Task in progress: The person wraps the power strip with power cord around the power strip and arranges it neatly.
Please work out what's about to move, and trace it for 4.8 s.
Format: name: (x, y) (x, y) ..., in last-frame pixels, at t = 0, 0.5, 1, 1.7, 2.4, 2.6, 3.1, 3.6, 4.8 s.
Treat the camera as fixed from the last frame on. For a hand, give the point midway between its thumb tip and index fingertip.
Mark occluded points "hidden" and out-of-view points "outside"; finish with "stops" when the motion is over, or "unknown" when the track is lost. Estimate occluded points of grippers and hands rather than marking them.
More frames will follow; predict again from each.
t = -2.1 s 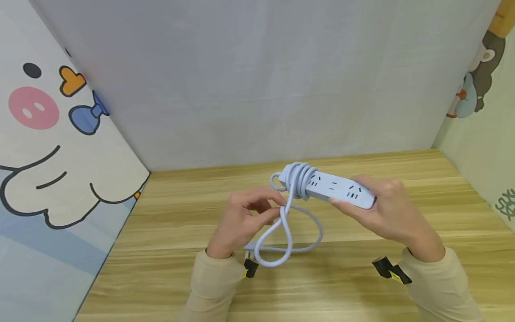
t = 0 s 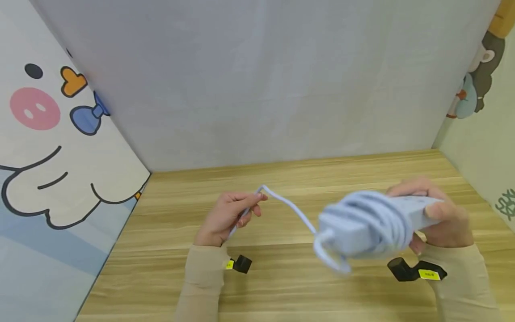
white power strip with cord: (386, 222) (331, 244) (329, 175) (382, 136) (394, 145) (366, 212) (320, 240) (327, 181) (327, 189)
left hand: (262, 196) (267, 186) (305, 205) (309, 224) (270, 202) (263, 197) (271, 193) (306, 210) (284, 217)

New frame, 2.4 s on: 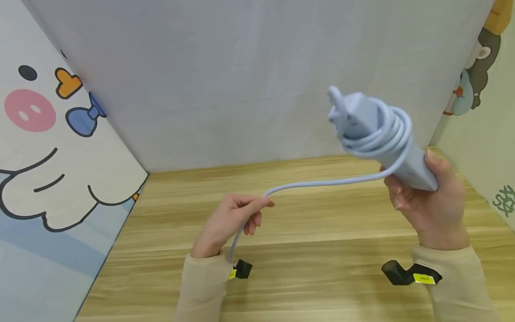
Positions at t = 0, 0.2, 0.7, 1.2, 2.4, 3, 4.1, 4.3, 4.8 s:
white power strip with cord: (390, 143) (363, 210) (318, 240) (324, 180) (324, 188) (316, 241) (312, 213) stops
left hand: (268, 202) (260, 197) (269, 193) (303, 209) (282, 217) (278, 211) (279, 211) (282, 216) (285, 216)
right hand: (398, 159) (372, 203) (327, 240) (329, 192) (337, 192) (329, 237) (321, 218) (320, 215) (317, 216)

